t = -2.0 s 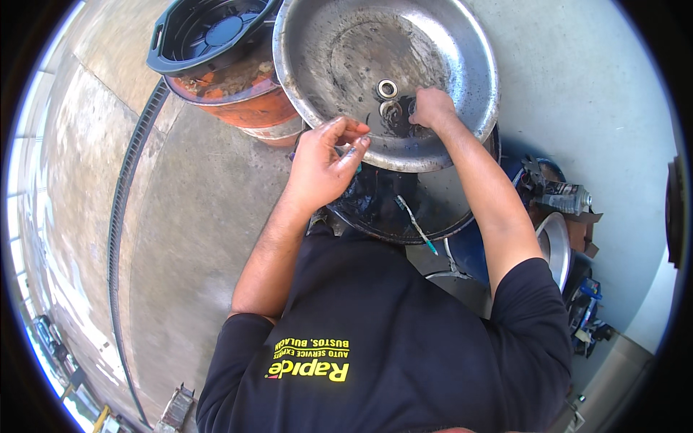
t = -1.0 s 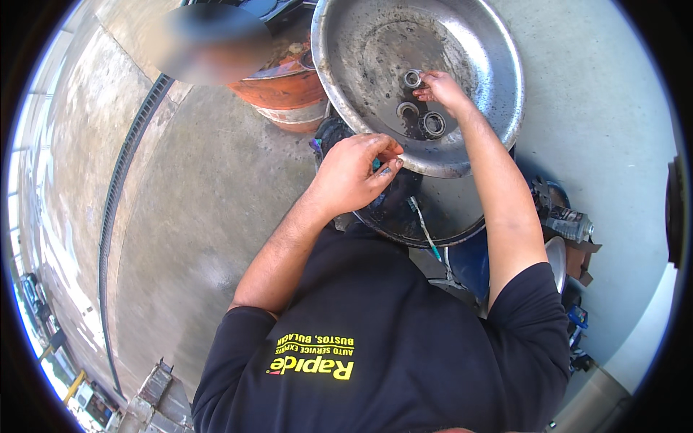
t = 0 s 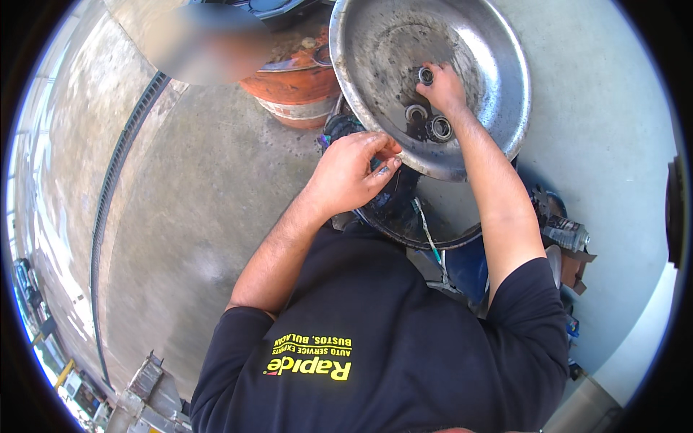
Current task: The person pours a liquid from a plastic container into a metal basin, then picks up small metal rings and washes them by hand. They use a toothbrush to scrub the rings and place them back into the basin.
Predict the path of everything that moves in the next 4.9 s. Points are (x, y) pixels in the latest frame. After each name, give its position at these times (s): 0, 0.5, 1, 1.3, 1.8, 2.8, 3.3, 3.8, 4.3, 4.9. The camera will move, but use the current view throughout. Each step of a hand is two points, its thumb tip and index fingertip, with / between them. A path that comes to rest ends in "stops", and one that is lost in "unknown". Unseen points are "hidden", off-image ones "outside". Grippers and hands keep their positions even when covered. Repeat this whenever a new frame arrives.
small metal roller bearing: (426, 76) (425, 78) (424, 71) (431, 65) (421, 71) (420, 76) (432, 70) (597, 164) (606, 195) (604, 167)
left hand: (396, 162)/(393, 151) (393, 161)/(390, 150) (386, 157)/(384, 146) (385, 155)/(381, 144) (381, 155)/(378, 144) (380, 154)/(378, 144) (392, 150)/(389, 139) (446, 139)/(452, 99) (470, 147)/(478, 133) (426, 97)/(425, 82)
right hand: (419, 88)/(424, 68) (419, 87)/(428, 68) (420, 83)/(427, 63) (422, 79)/(430, 59) (421, 77)/(427, 57) (421, 82)/(426, 61) (424, 80)/(432, 63) (483, 143)/(468, 101) (495, 175)/(478, 117) (512, 152)/(468, 108)

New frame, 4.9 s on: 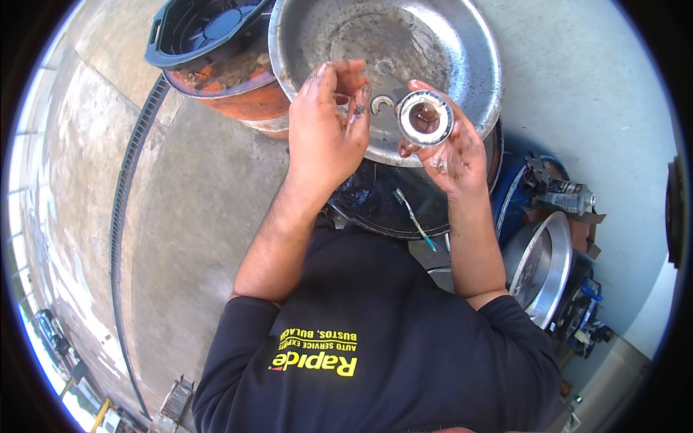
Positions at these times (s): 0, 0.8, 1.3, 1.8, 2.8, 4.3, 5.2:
small metal roller bearing: (424, 118) (393, 55) (391, 37) (386, 47) (381, 61) (388, 61) (386, 65)
left hand: (364, 90)/(359, 76) (309, 132)/(304, 120) (308, 136)/(304, 123) (311, 142)/(307, 130) (314, 140)/(309, 130) (316, 146)/(311, 136) (346, 110)/(344, 96)
right hand: (467, 126)/(414, 90) (391, 60)/(397, 40) (389, 50)/(395, 29) (384, 60)/(386, 38) (383, 68)/(386, 51) (387, 66)/(388, 47) (384, 74)/(385, 57)

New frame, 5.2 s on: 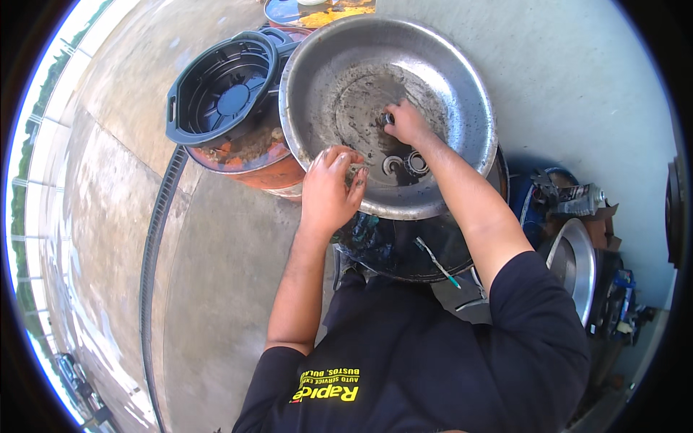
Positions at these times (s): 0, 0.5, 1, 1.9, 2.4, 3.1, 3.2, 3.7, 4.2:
small metal roller bearing: (388, 119) (331, 111) (336, 120) stops
large metal roller bearing: (417, 163) (413, 162) (410, 161) (418, 145) (425, 156) (427, 164) (421, 165) (409, 165) (402, 158)
teal and white toothbrush: (439, 263) (439, 263) (439, 263) (439, 263) (439, 263) (439, 263) (439, 263) (435, 258) (493, 196)
left hand: (360, 174)/(356, 162) (357, 184)/(352, 172) (374, 187)/(371, 176) (393, 186)/(388, 170) (431, 165)/(426, 156) (418, 140)/(427, 148) (417, 141)/(420, 147) (406, 138)/(407, 140) (398, 132)/(399, 137)
right hand: (388, 127)/(386, 110) (337, 104)/(336, 96) (417, 173)/(410, 144) (428, 134)/(418, 128) (427, 139)/(414, 133) (426, 150)/(419, 132) (423, 156)/(422, 131) (438, 254)/(444, 248) (490, 205)/(489, 200)

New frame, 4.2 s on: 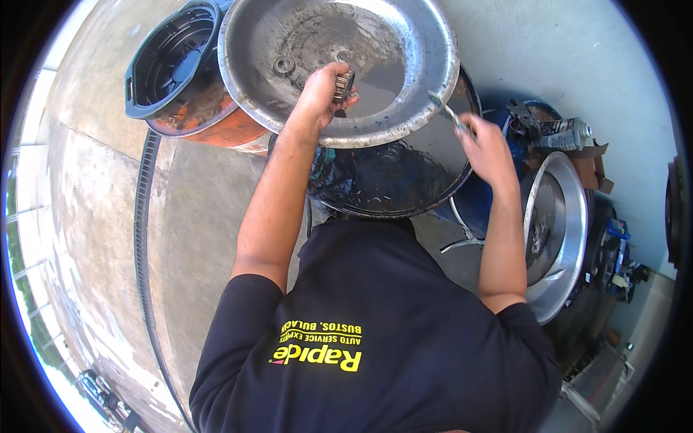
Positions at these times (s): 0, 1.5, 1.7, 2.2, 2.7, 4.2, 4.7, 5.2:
large metal roller bearing: (343, 86) (343, 62) (347, 59) (344, 65) (349, 70) (351, 73) (355, 65) (350, 65)
teal and white toothbrush: (459, 122) (365, 86) (367, 84) (378, 70) (386, 68) (392, 75) (396, 87) (395, 60)
left hand: (344, 65)/(348, 71) (303, 40)/(330, 49) (307, 36)/(338, 46) (312, 36)/(343, 50) (325, 43)/(350, 55) (361, 76)/(348, 67) (363, 76)/(364, 72) (360, 72)/(356, 70)
right hand: (457, 133)/(457, 128) (378, 92)/(369, 77) (377, 91)/(370, 77) (383, 85)/(374, 71) (392, 82)/(387, 71) (402, 83)/(396, 76) (404, 89)/(401, 87) (399, 73)/(392, 64)

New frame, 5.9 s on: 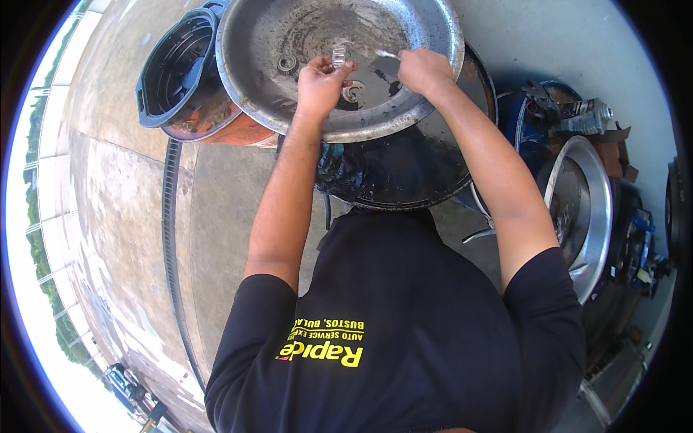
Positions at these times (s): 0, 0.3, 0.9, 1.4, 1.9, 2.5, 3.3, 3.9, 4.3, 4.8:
teal and white toothbrush: (398, 57) (394, 60) (373, 61) (387, 55) (389, 61) (385, 49) (399, 69) (363, 63) (374, 46) (376, 61)
left hand: (352, 63)/(345, 59) (346, 60)/(343, 54) (358, 64)/(348, 59) (339, 53)/(343, 53) (321, 50)/(334, 50) (334, 60)/(339, 55) (328, 57)/(335, 52) (334, 68)/(340, 52) (348, 68)/(344, 57) (349, 73)/(341, 58)
right hand: (407, 70)/(406, 68) (400, 65)/(399, 64) (390, 66)/(385, 57) (388, 65)/(384, 54) (398, 67)/(396, 65) (384, 61)/(382, 53) (410, 76)/(408, 74) (379, 70)/(377, 59) (383, 60)/(381, 51) (392, 64)/(389, 54)

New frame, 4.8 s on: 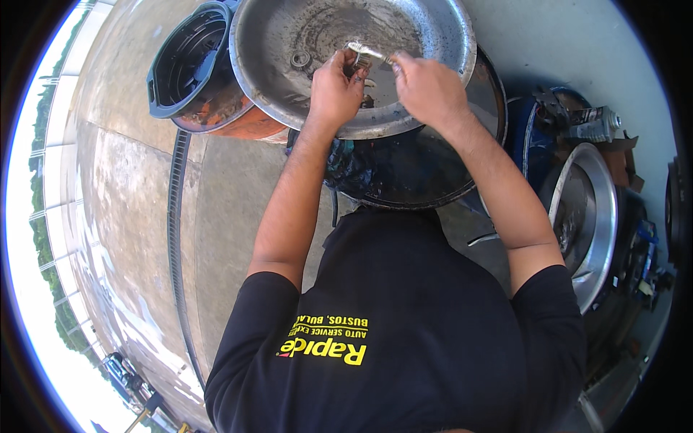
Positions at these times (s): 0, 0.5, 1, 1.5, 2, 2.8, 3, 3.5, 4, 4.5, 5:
teal and white toothbrush: (389, 60) (406, 60) (387, 51) (412, 52) (391, 49) (375, 69) (412, 53) (378, 78) (382, 74) (387, 64) (417, 60)
left hand: (362, 70)/(354, 56) (338, 54)/(352, 48) (366, 68)/(361, 55) (362, 64)/(357, 54) (318, 46)/(335, 46) (319, 44)/(348, 47) (337, 57)/(344, 51) (336, 55)/(343, 53) (330, 52)/(343, 52) (326, 53)/(336, 51) (326, 54)/(333, 53)
right hand: (405, 63)/(402, 53) (415, 65)/(415, 65) (395, 66)/(393, 61) (417, 66)/(414, 61) (405, 64)/(400, 60) (395, 72)/(392, 64) (420, 62)/(417, 60) (391, 80)/(389, 75) (389, 85)/(388, 75) (394, 78)/(393, 67) (423, 67)/(423, 64)

